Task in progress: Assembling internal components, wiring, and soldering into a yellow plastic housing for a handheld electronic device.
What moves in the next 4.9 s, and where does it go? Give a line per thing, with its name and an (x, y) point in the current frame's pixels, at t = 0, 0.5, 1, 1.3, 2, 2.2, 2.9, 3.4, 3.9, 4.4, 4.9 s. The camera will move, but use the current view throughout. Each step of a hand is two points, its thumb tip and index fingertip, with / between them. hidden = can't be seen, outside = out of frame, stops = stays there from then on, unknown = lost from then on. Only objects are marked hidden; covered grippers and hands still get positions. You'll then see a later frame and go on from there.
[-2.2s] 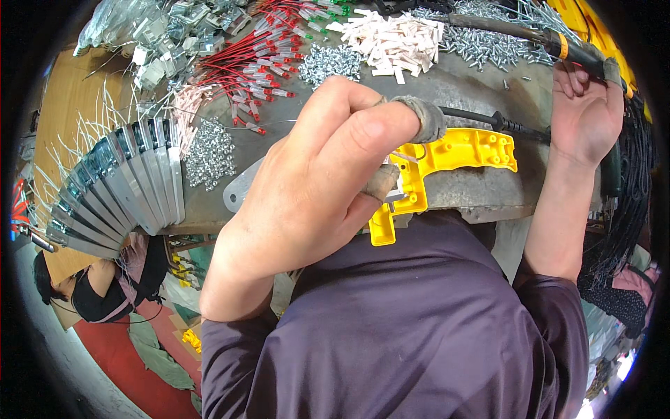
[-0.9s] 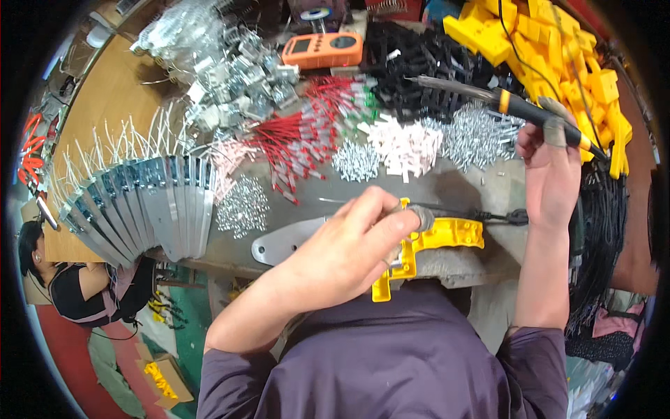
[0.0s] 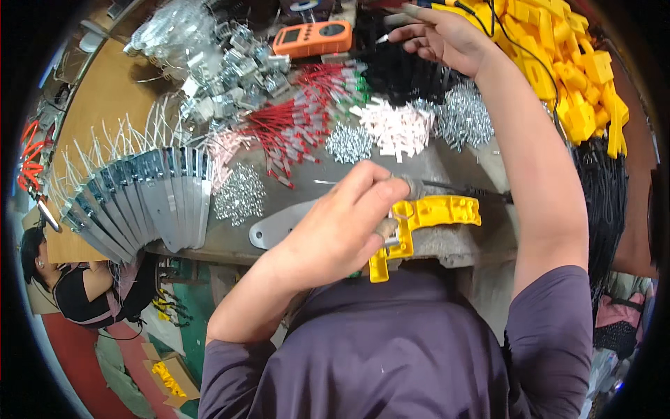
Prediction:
yellow plastic housing half: (415, 215) (410, 214) (407, 223) (413, 206) (424, 201) (427, 200) (408, 204) (421, 198) (412, 204) (400, 211) (407, 219)
tapered metal heating plate: (283, 225) (283, 225) (283, 225) (283, 225) (283, 225) (283, 225) (283, 225) (283, 225) (283, 225) (283, 225) (307, 231)
left hand: (385, 226)/(401, 194) (384, 227)/(395, 184) (368, 225)/(393, 197) (372, 229)/(386, 189) (370, 233)/(405, 201) (370, 231)/(406, 197) (350, 226)/(371, 194) (366, 220)/(404, 198) (359, 232)/(387, 201) (362, 276)/(368, 276) (376, 288)/(378, 287)
right hand: (404, 8)/(393, 24) (405, 203)/(389, 168) (427, 226)/(430, 205) (400, 257)/(407, 235) (405, 251)/(409, 237) (405, 249)/(408, 235) (402, 247)/(404, 232) (401, 244)/(409, 226) (400, 247)/(403, 230) (421, 233)/(416, 217) (415, 226)/(393, 205)

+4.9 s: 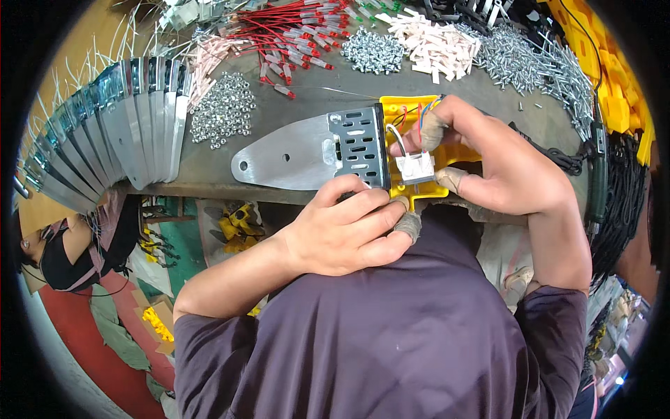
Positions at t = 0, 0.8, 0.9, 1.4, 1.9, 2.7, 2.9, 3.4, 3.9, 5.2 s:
yellow plastic housing half: (442, 155) (421, 131) (429, 133) (448, 147) (435, 138) (422, 144) (416, 138) (413, 134) (412, 142) (449, 145)
white and metal wired thermostat: (416, 168) (430, 169) (427, 163) (429, 161) (429, 161) (427, 159) (424, 166) (430, 174) (431, 155) (422, 159)
black power cord: (523, 136) (523, 136) (523, 136) (480, 100) (492, 115) (517, 150) (517, 150) (517, 150) (517, 150) (479, 118)
tapered metal heating plate: (312, 153) (307, 155) (308, 154) (310, 154) (309, 154) (311, 154) (312, 153) (311, 154) (313, 153) (252, 156)
left hand: (389, 235)/(394, 236) (391, 236)/(406, 241) (391, 234)/(403, 239) (394, 234)/(405, 240) (393, 233)/(407, 239) (393, 235)/(408, 240) (394, 236)/(408, 239) (400, 237)/(411, 235) (395, 234)/(411, 239) (402, 156)/(405, 71)
right hand: (450, 166)/(431, 134) (445, 196)/(446, 159) (462, 190)/(457, 153) (471, 113)/(463, 96) (453, 128)/(444, 122) (458, 178)/(445, 150) (460, 186)/(432, 158) (459, 189)/(442, 162) (446, 182)/(432, 156) (463, 128)/(463, 106)

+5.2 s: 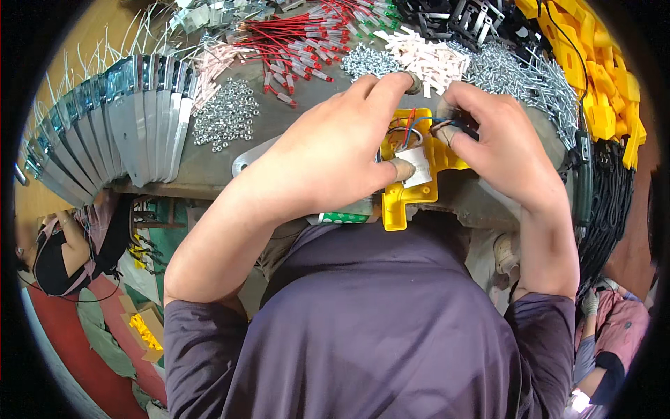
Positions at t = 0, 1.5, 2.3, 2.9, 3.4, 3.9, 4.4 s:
yellow plastic housing half: (438, 153) (431, 179) (448, 116) (446, 108) (449, 111) (448, 118) (447, 107)
white and metal wired thermostat: (412, 167) (415, 184) (411, 137) (414, 140) (416, 136) (413, 144) (411, 126)
black power cord: (466, 128) (441, 153) (517, 149) (517, 149) (523, 157) (523, 169) (524, 167)
tapered metal heating plate: (253, 159) (253, 159) (326, 179) (324, 181) (341, 189) (337, 185) (332, 181)
left hand: (393, 163)/(398, 84) (393, 183)/(399, 109) (400, 135)/(377, 50) (415, 136)/(400, 68) (411, 136)/(388, 38) (407, 141)/(405, 52) (404, 145)/(405, 48)
right hand: (450, 137)/(450, 117) (452, 164)/(440, 143) (432, 174)/(460, 147) (427, 159)/(451, 126) (429, 171)/(451, 139) (423, 161)/(431, 140) (419, 151)/(430, 131)

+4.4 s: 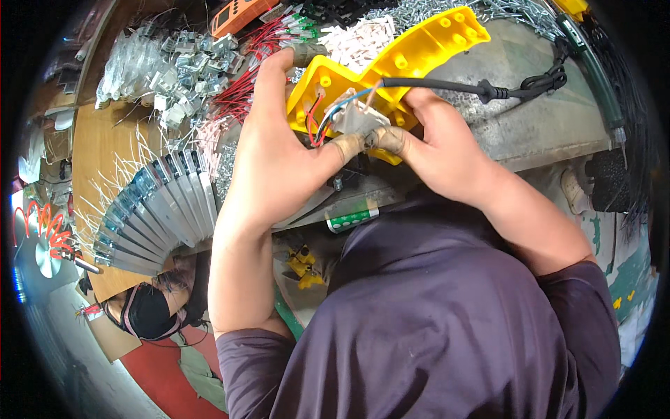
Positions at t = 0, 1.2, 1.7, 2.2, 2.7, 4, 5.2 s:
yellow plastic housing half: (375, 82) (381, 85) (380, 81) (390, 153) (375, 187) (358, 183) (364, 190)
black power cord: (488, 91) (482, 84) (488, 91) (520, 120) (463, 144) stops
tapered metal heating plate: (325, 193) (312, 195) (316, 194) (296, 197) (280, 200) stops
dark green electric screwdriver: (593, 73) (593, 73) (593, 73) (593, 73) (594, 65) (288, 3) (357, 34)
left hand: (351, 140)/(303, 61) (355, 132)/(318, 58) (353, 138)/(320, 62) (327, 189)/(305, 127) (345, 198)/(339, 204) (350, 194)/(339, 192) (352, 188)/(335, 174)
right hand: (373, 136)/(382, 110) (381, 122)/(384, 103) (388, 132)/(390, 115) (405, 201)/(390, 141) (600, 73)/(605, 53) outside unknown

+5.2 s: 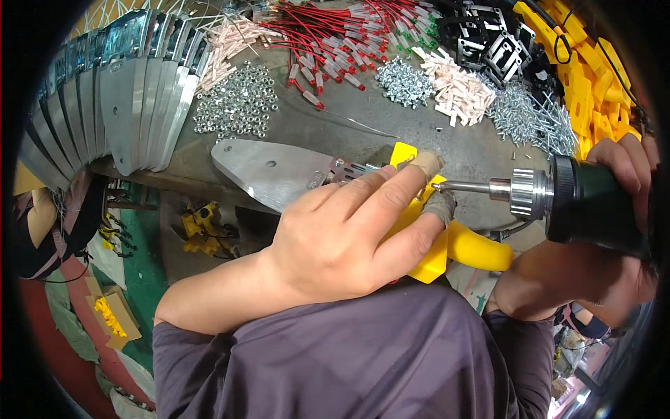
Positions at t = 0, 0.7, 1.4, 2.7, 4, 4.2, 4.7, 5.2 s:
dark green electric screwdriver: (591, 202) (580, 182) (554, 162) (553, 110) (592, 194) (593, 195) (554, 157) (508, 107)
left hand: (417, 222)/(422, 204) (405, 220)/(427, 213) (407, 242)/(403, 255) (403, 227)/(416, 238) (404, 230)/(423, 212) (404, 231)/(426, 210) (386, 243)/(416, 253) (390, 233)/(420, 250)

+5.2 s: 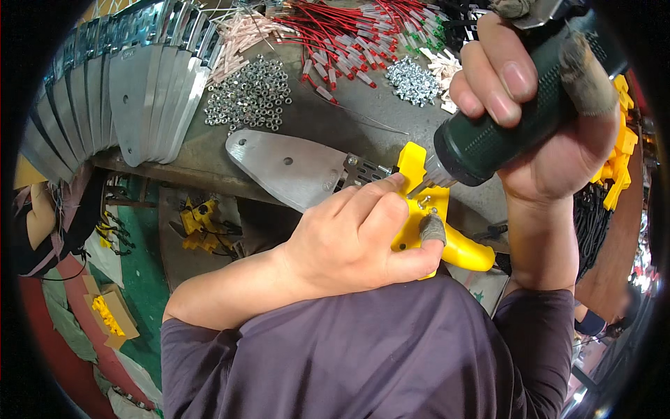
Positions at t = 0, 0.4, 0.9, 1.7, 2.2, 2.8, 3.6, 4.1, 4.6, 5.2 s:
yellow plastic housing half: (442, 225) (429, 220) (440, 170) (437, 177) (415, 154) (456, 184) (436, 174) (431, 189) (431, 162) (435, 179)
white and metal wired thermostat: hidden hidden (398, 176) (411, 178) (408, 177) (406, 176) (390, 178) (380, 180) hidden hidden
black power cord: (494, 231) (504, 227) (519, 222) (498, 209) (498, 209) (486, 211) (486, 195) (429, 184) (451, 185) (444, 182)
tapered metal heating plate: (304, 172) (297, 169) (285, 166) (263, 160) stops
dark green electric screwdriver: (518, 110) (563, 129) (563, 199) (564, 224) stops
left hand: (400, 226)/(429, 241) (387, 223)/(410, 217) (385, 173)/(424, 74) (438, 109)/(408, 74) (437, 111)/(418, 63) (430, 182)/(462, 135) (406, 183)/(422, 180) (411, 184)/(449, 164) (399, 202)/(442, 184) (406, 191)/(438, 177)
right hand: (598, 73)/outside (631, 123)/(583, 62) (555, 216)/(571, 209) (397, 247)/(397, 234) (409, 204)/(413, 192) (499, 229)/(510, 209) (514, 207)/(516, 190) (457, 199)/(452, 174) (451, 195)/(457, 169) (452, 192)/(456, 166)

